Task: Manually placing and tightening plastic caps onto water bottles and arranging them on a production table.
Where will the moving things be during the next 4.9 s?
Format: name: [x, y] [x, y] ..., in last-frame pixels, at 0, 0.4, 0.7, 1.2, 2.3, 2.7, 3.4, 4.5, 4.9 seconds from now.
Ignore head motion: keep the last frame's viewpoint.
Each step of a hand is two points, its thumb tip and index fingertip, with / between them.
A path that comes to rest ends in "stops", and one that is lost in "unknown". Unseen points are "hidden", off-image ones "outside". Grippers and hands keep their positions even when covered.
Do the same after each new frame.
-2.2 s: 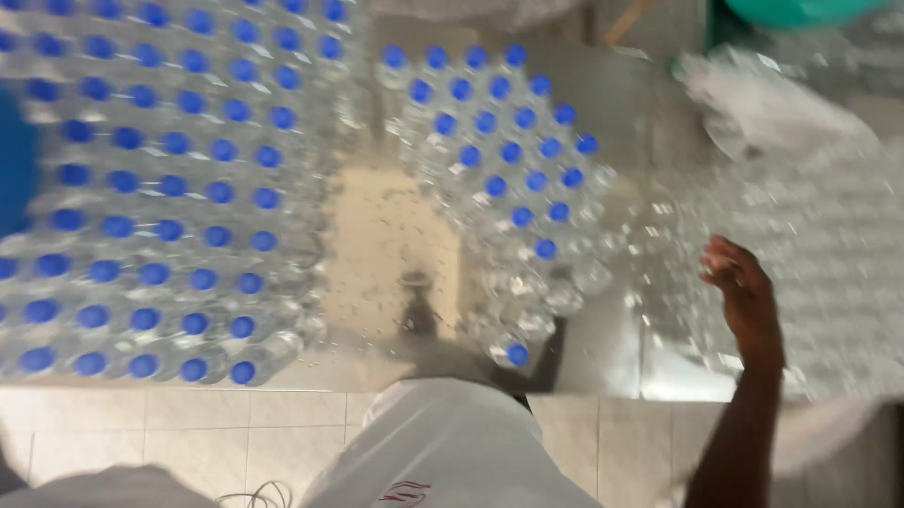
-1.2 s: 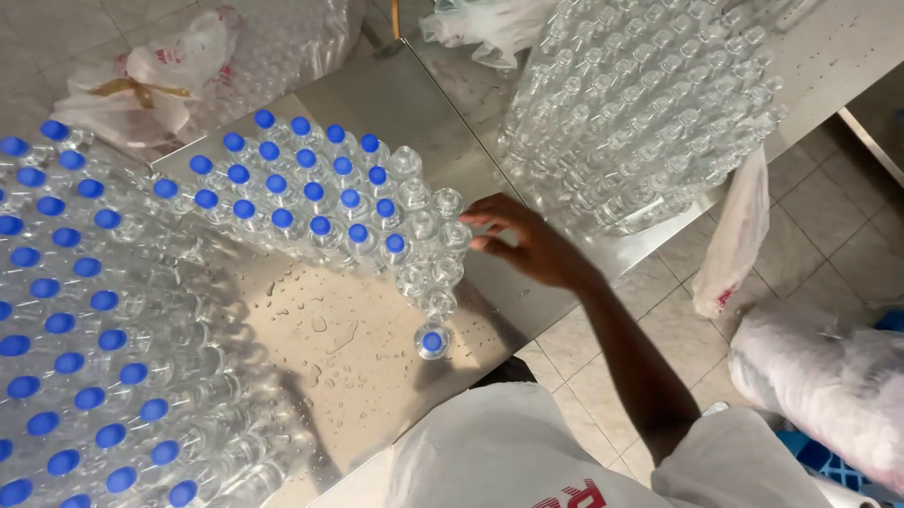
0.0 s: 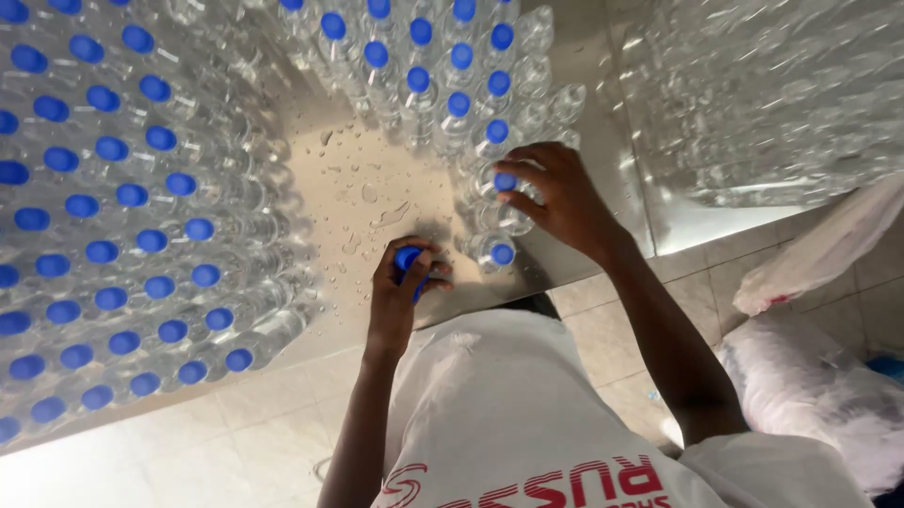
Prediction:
handful of blue caps: [411, 268] [418, 268] [433, 261] [470, 287] [436, 258] [459, 228] [493, 240] [474, 233] [484, 223]
blue bottle cap: hidden hidden hidden hidden hidden hidden [525, 207] [529, 71] [539, 67]
left hand: [423, 253]/[426, 242] [433, 256]/[438, 246] [449, 252]/[453, 242] [470, 291]/[482, 276] [423, 224]/[445, 223] [460, 206]/[459, 214] [497, 214]/[504, 215] [464, 195]/[492, 198] [476, 191]/[499, 198]
right hand: [498, 196]/[489, 166] [492, 183]/[490, 166] [489, 172]/[482, 172] [490, 238]/[457, 244] [526, 120]/[523, 112] [523, 116]/[522, 95] [528, 223]/[512, 197] [520, 71]/[516, 75] [513, 172]/[503, 136]

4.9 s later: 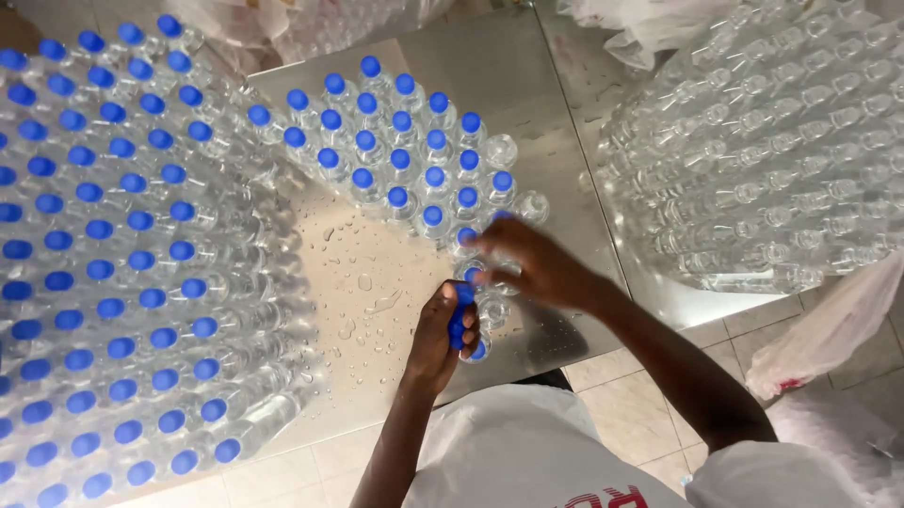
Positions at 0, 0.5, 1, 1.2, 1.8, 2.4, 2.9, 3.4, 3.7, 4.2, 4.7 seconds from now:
handful of blue caps: [459, 313] [446, 327] [417, 354] [430, 344] [447, 371] [423, 361] [432, 347] [436, 353] [438, 357] [423, 348] hidden
blue bottle cap: hidden hidden hidden hidden hidden hidden [439, 329] [486, 344] [519, 273] stops
left hand: [450, 285]/[473, 290] [454, 312]/[464, 280] [419, 331]/[422, 321] [427, 319]/[427, 323] [465, 342]/[470, 299] [431, 353]/[434, 319] [439, 337]/[443, 314] [490, 357]/[478, 312] [444, 321]/[457, 307] [429, 356]/[428, 321] [469, 344]/[463, 296]
right hand: [478, 271]/[469, 239] [498, 159]/[496, 144] [501, 139]/[499, 136] [501, 139]/[505, 139] [491, 343]/[483, 311] [493, 323]/[497, 303] [492, 320]/[492, 305] [493, 363]/[483, 335] [521, 289]/[514, 263] [515, 285]/[514, 265] [472, 360]/[460, 328]

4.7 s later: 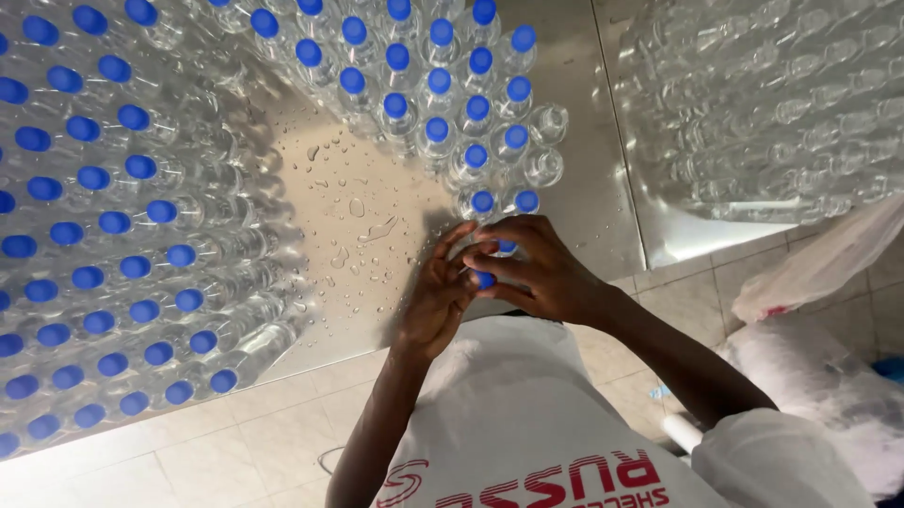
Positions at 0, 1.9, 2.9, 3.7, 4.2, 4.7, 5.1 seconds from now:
blue bottle cap: [483, 279] [553, 169] stops
blue bottle cap: hidden outside [528, 241] [557, 121] [557, 133] [553, 126] [553, 126]
clear water bottle with blue cap: hidden [243, 35] [243, 35] [243, 35] [244, 62] [308, 211] [386, 307]
left hand: [477, 279]/[469, 227] [81, 297]/[24, 264] [530, 249]/[515, 197] [273, 88]/[225, 36] [282, 71]/[226, 33] [310, 214]/[294, 175] [411, 334]/[406, 267]
right hand: [481, 296]/[469, 262] [551, 168]/[545, 161] [536, 256]/[524, 226] [560, 124]/[554, 116] [557, 130]/[546, 128] [543, 135]/[545, 92] [419, 272]/[396, 258]

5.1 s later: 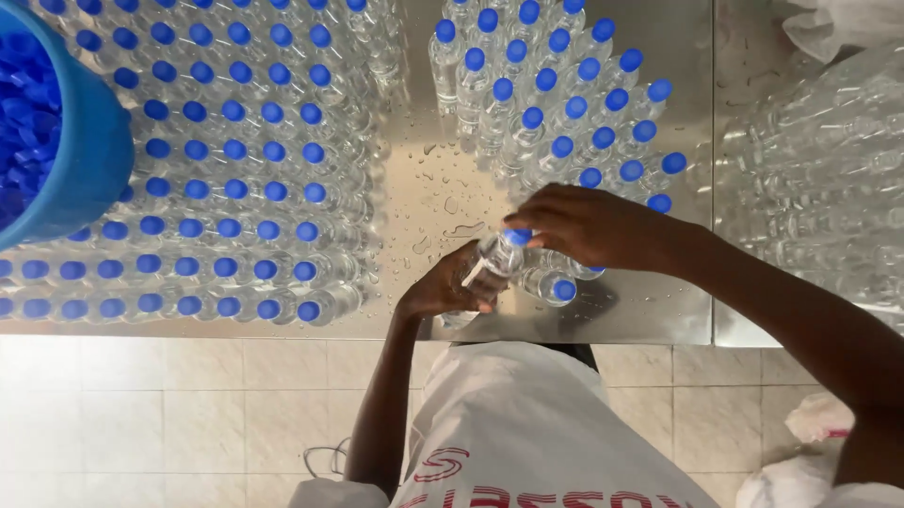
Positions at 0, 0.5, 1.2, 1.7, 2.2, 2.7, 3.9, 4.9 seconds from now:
clear water bottle with blue cap: [489, 270] [514, 286] [441, 295] [377, 162] [343, 61] stops
clear water bottle with blue cap: [446, 69] [446, 69] [446, 69] [446, 69] [446, 69] [420, 149] [441, 246] [429, 215]
left hand: [488, 312]/[499, 252] [504, 327]/[530, 272] [460, 333]/[444, 276] [418, 217]/[361, 178] [448, 267]/[420, 228] [440, 229]/[393, 182] [455, 287]/[445, 236] [428, 244]/[406, 198]
right hand: [531, 245]/[513, 228] [562, 281]/[549, 241] [476, 251]/[500, 252] [380, 136]/[392, 120] [367, 57]/[371, 12] [418, 133]/[415, 108] [455, 206]/[476, 209] [433, 179]/[452, 196]

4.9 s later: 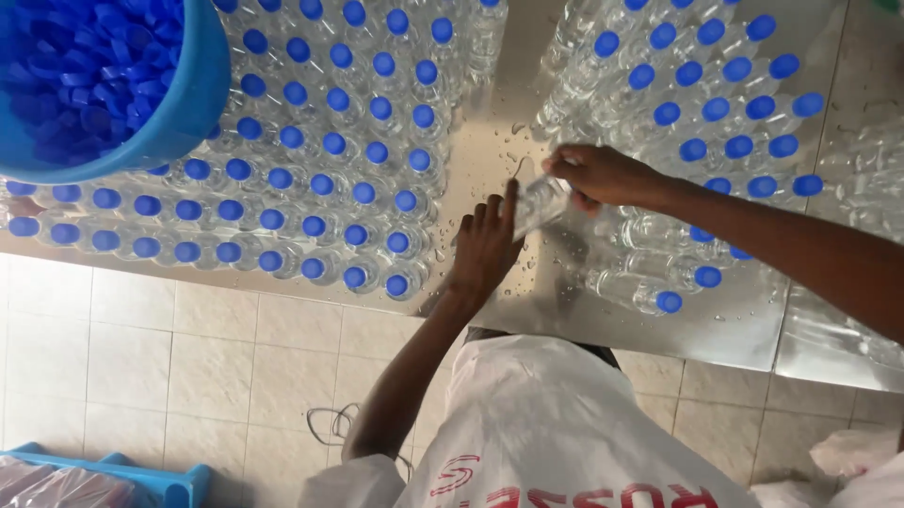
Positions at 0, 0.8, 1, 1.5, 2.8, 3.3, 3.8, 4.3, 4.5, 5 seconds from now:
clear water bottle with blue cap: [538, 205] [482, 65] stops
clear water bottle with blue cap: [579, 82] [578, 83] [578, 83] [538, 218] [541, 287] [499, 194] [465, 118] [469, 111] stops
clear water bottle with blue cap: [573, 28] [573, 28] [573, 28] [573, 28] [573, 28] [573, 28] [573, 28] [540, 101] [530, 122] [536, 234]
left hand: [522, 234]/[511, 182] [511, 266]/[505, 232] [515, 260]/[508, 225] [555, 267]/[524, 201] [518, 336]/[528, 276] [517, 220]/[476, 175] [513, 266]/[491, 229] [511, 259]/[494, 226] [527, 244]/[501, 201] [538, 289]/[539, 238]
right hand: [551, 167]/[564, 187] [527, 43]/[537, 16] [581, 66]/[598, 45] [544, 198]/[541, 168] [576, 239]/[598, 258] [503, 172]/[509, 157] [467, 97]/[465, 71] unknown

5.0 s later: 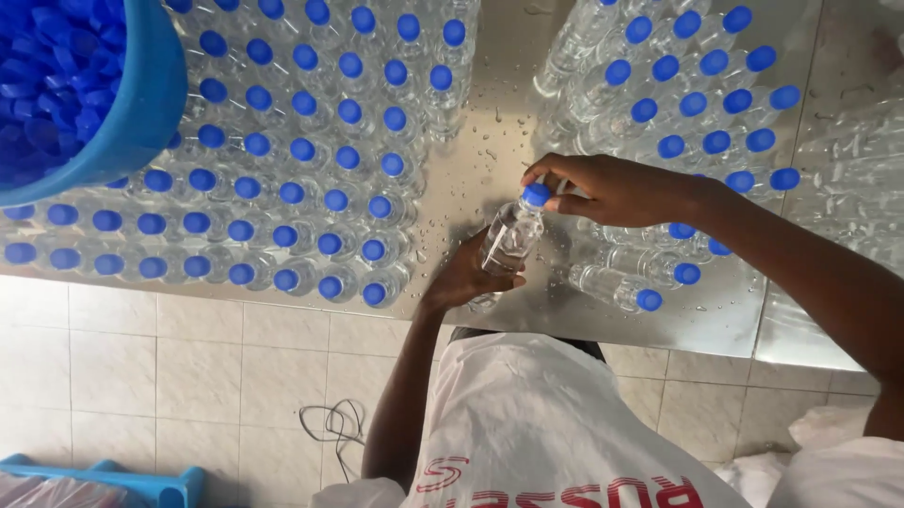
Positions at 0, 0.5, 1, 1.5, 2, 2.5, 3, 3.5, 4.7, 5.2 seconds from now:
clear water bottle with blue cap: [511, 237] [531, 261] [515, 279] [528, 294] [511, 205] [443, 142] stops
clear water bottle with blue cap: [588, 109] [588, 109] [588, 109] [588, 109] [588, 109] [588, 109] [565, 132] [505, 215] [515, 258] [523, 288]
left hand: [518, 286]/[519, 233] [520, 303]/[514, 244] [510, 326]/[513, 269] [518, 341]/[535, 310] [511, 233]/[483, 190] [516, 234]/[475, 201] [523, 236]/[493, 198] [530, 249]/[499, 221] [520, 300]/[518, 254] [512, 330]/[526, 290]
right hand: [554, 208]/[533, 182] [560, 216]/[615, 242] [572, 261]/[557, 243] [560, 231]/[588, 252] [519, 175]/[526, 182] [440, 127]/[438, 102] [573, 115]/[592, 97] [538, 163]/[540, 141] [573, 233]/[554, 205] [559, 263]/[562, 246]

